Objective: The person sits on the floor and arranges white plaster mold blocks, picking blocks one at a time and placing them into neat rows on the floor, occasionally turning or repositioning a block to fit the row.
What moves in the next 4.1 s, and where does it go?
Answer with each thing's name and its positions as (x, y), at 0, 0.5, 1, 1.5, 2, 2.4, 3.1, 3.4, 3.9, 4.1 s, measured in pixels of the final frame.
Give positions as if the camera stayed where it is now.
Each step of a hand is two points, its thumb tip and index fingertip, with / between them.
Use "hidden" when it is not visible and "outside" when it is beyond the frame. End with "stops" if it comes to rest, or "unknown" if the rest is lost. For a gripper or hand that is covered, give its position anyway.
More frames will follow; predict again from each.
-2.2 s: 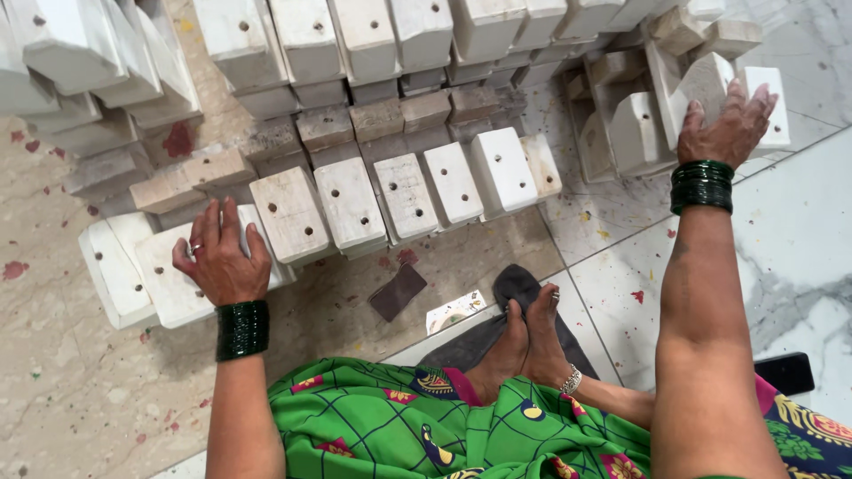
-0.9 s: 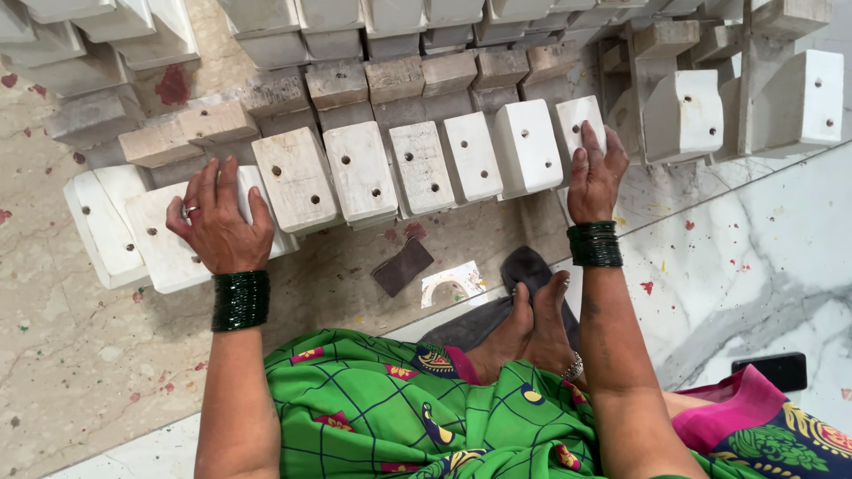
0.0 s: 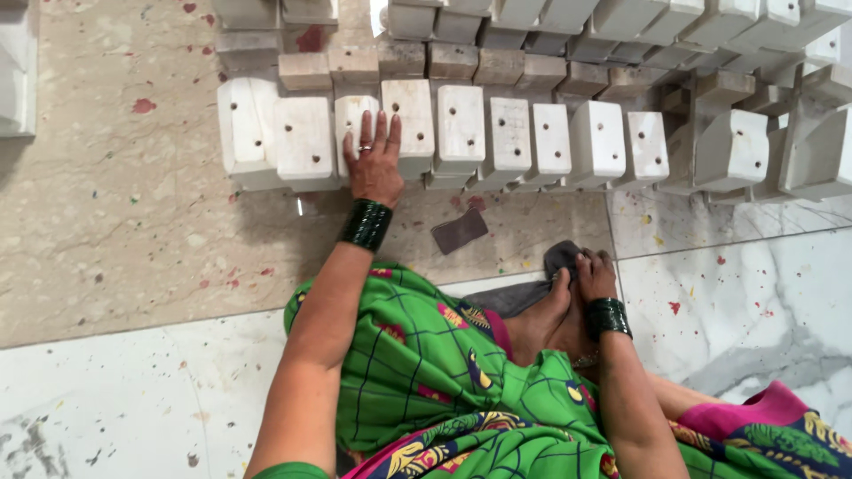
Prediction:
left hand: (388, 158)/(397, 113) (425, 205)/(424, 168) (477, 240)/(471, 224) (477, 236)/(465, 228) (489, 247)/(480, 240) (573, 309)/(577, 301) (530, 302)/(529, 286) (547, 295)/(539, 291) (500, 299)/(497, 292) (485, 293)/(478, 288)
right hand: (577, 248)/(581, 239) (583, 213)/(573, 214) (462, 224)/(453, 213) (441, 268)/(434, 255) (453, 281)/(450, 271) (485, 293)/(484, 284) (526, 303)/(529, 293) (568, 291)/(557, 283) (695, 167)/(700, 155) (708, 156)/(742, 133)

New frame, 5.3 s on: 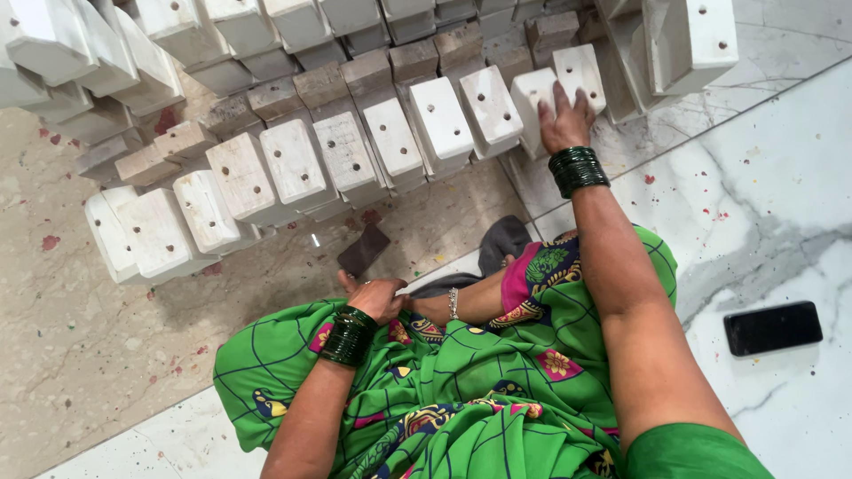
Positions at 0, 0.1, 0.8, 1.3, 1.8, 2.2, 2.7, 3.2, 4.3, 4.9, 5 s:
white plaster block with two holes: (537, 101) (531, 120) (531, 109) (521, 103) (524, 103) (524, 103) hidden hidden hidden hidden hidden
cream plaster block with two holes: (578, 76) (578, 76) (578, 76) (578, 76) (576, 74) (582, 43) (532, 71) (534, 70) (530, 81) stops
narrow white plaster block: (711, 29) (711, 29) (711, 29) (711, 29) (711, 29) (711, 29) (711, 29) (711, 29) (700, 27) (609, 54) (591, 60)
left hand: (405, 298)/(405, 285) (404, 298)/(404, 285) (405, 305)/(404, 290) (403, 307)/(404, 294) (403, 302)/(403, 291) (406, 298)/(405, 286) (415, 273)/(415, 267) (406, 236)/(399, 196) (354, 143)/(347, 158) stops
right hand: (533, 98)/(554, 70) (525, 127)/(547, 93) (529, 138)/(543, 111) (532, 122)/(542, 100) (553, 105)/(586, 63) (562, 77)/(587, 44) (526, 84)/(537, 60) (522, 88)/(538, 51) (656, 64)/(728, 20) (599, 83)/(620, 46) (581, 80)/(599, 49)

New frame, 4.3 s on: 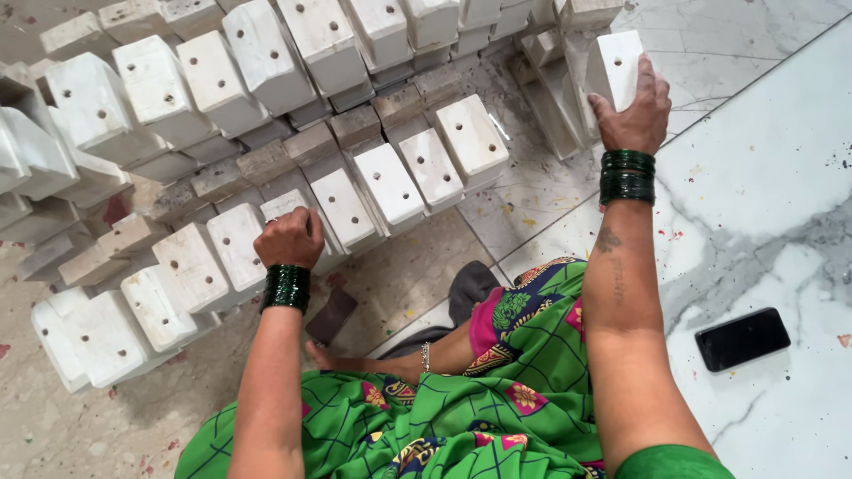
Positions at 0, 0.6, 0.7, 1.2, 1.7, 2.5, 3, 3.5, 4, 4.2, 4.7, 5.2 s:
narrow white plaster block: (622, 69) (543, 100) (528, 106) (521, 126) (521, 126) (508, 126) (516, 127) (516, 127) hidden hidden hidden hidden
white plaster block with two holes: hidden (603, 92) (603, 92) (603, 92) (603, 92) (603, 92) (603, 92) (599, 87) (527, 111) (527, 119) stops
right hand: (591, 101)/(648, 57) (540, 125)/(554, 90) (523, 123)/(535, 93) (543, 85)/(559, 58) (534, 112)/(543, 84) (497, 154)/(518, 103) (580, 94)/(631, 52) (582, 109)/(632, 82) (529, 126)/(557, 101) (530, 131)/(549, 105) (540, 121)/(543, 104) (548, 139)/(599, 100)

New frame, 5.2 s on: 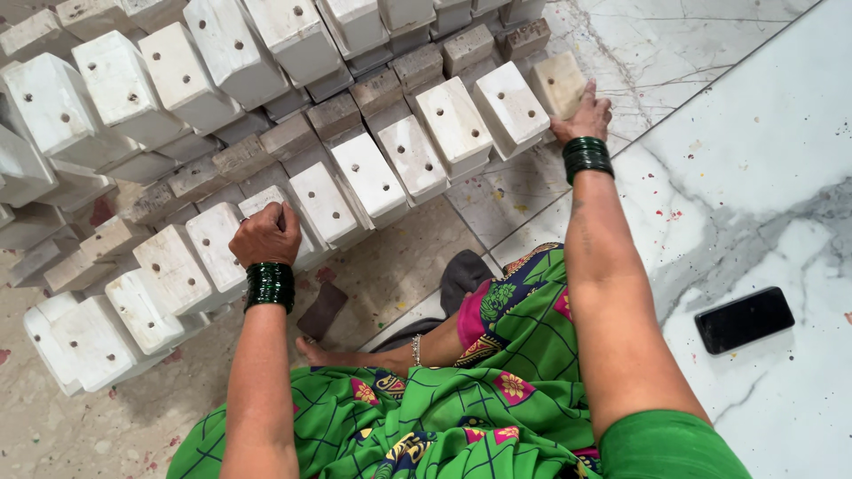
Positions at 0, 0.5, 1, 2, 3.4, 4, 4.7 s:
tan plaster block with two holes: (562, 85) (581, 62) (545, 90) (541, 83) (552, 83) stops
left hand: (285, 203)/(283, 222) (287, 202)/(284, 222) (288, 201)/(284, 222) (284, 202)/(281, 221) (289, 200)/(285, 216) (307, 194)/(279, 167) (316, 207)/(279, 172)
right hand: (540, 118)/(593, 74) (565, 76)/(611, 46) (546, 101)/(557, 87) (533, 115)/(557, 67) (534, 109)/(582, 64) (492, 92)/(517, 51) (491, 99)/(509, 63)

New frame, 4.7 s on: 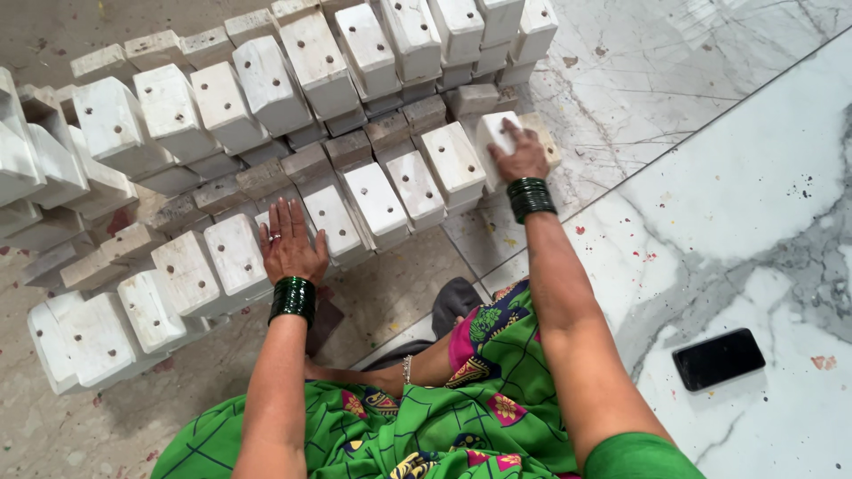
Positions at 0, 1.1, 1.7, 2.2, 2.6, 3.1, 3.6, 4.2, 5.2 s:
cream plaster block with two holes: (453, 157) (453, 157) (453, 157) (453, 157) (453, 157) (453, 157) (453, 157) (466, 141) (592, 115)
white plaster block with two holes: (503, 138) (604, 135) (611, 193) (611, 193) (610, 184) (563, 130) (561, 132) (561, 132) hidden
tan plaster block with two holes: (542, 138) (542, 138) (531, 140) stops
left hand: (322, 232)/(292, 197) (315, 239)/(295, 205) stops
right hand: (488, 147)/(504, 119) (589, 141)/(609, 121) (516, 156)/(551, 124) (515, 159)/(540, 125) (583, 190)/(646, 170) (562, 136)/(584, 119) (482, 135)/(496, 96) (463, 156)/(468, 123) (576, 141)/(619, 105)

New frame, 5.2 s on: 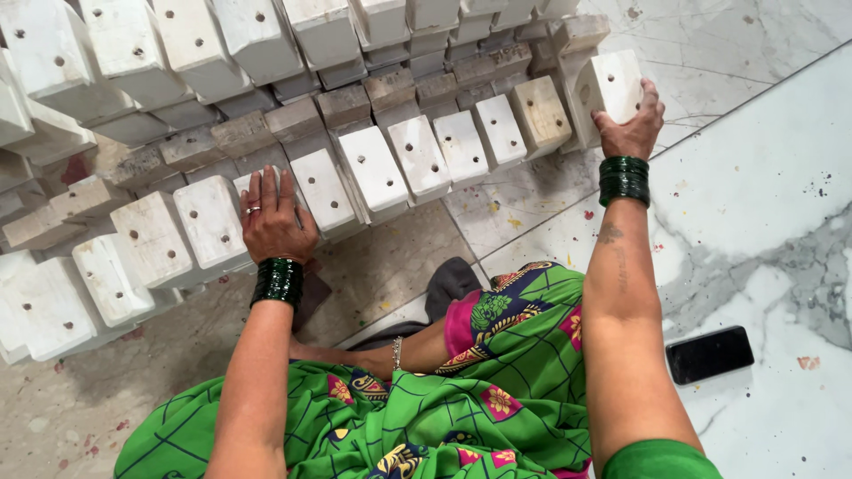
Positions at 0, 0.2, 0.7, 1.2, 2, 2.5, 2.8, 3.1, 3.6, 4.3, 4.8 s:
off-white plaster block with smudged face: (418, 154) (418, 154) (418, 154) (418, 154) (418, 154) (421, 140) (454, 114) (561, 101) (563, 89) (569, 96) (569, 96)
bright white plaster block: (373, 168) (373, 168) (373, 168) (373, 168) (373, 168) (373, 168) (373, 168) (373, 168) (373, 168) (369, 162) (497, 95)
left hand: (298, 207)/(285, 172) (298, 208)/(286, 172) (299, 205)/(288, 170) (300, 205)/(297, 181) (301, 203)/(293, 176) (298, 182)/(277, 160) (296, 187)/(277, 164) (296, 187)/(277, 164) (292, 190)/(276, 166) (298, 188)/(279, 164) (300, 187)/(282, 163)
right hand: (594, 114)/(646, 77) (590, 105)/(631, 70) (529, 86)/(573, 38) (386, 177)/(390, 136) (391, 162)/(400, 134) (416, 162)/(417, 110) (452, 130)/(460, 73) (555, 120)/(565, 65) (549, 105)/(557, 75) (357, 210)/(353, 146) (493, 125)/(492, 81)

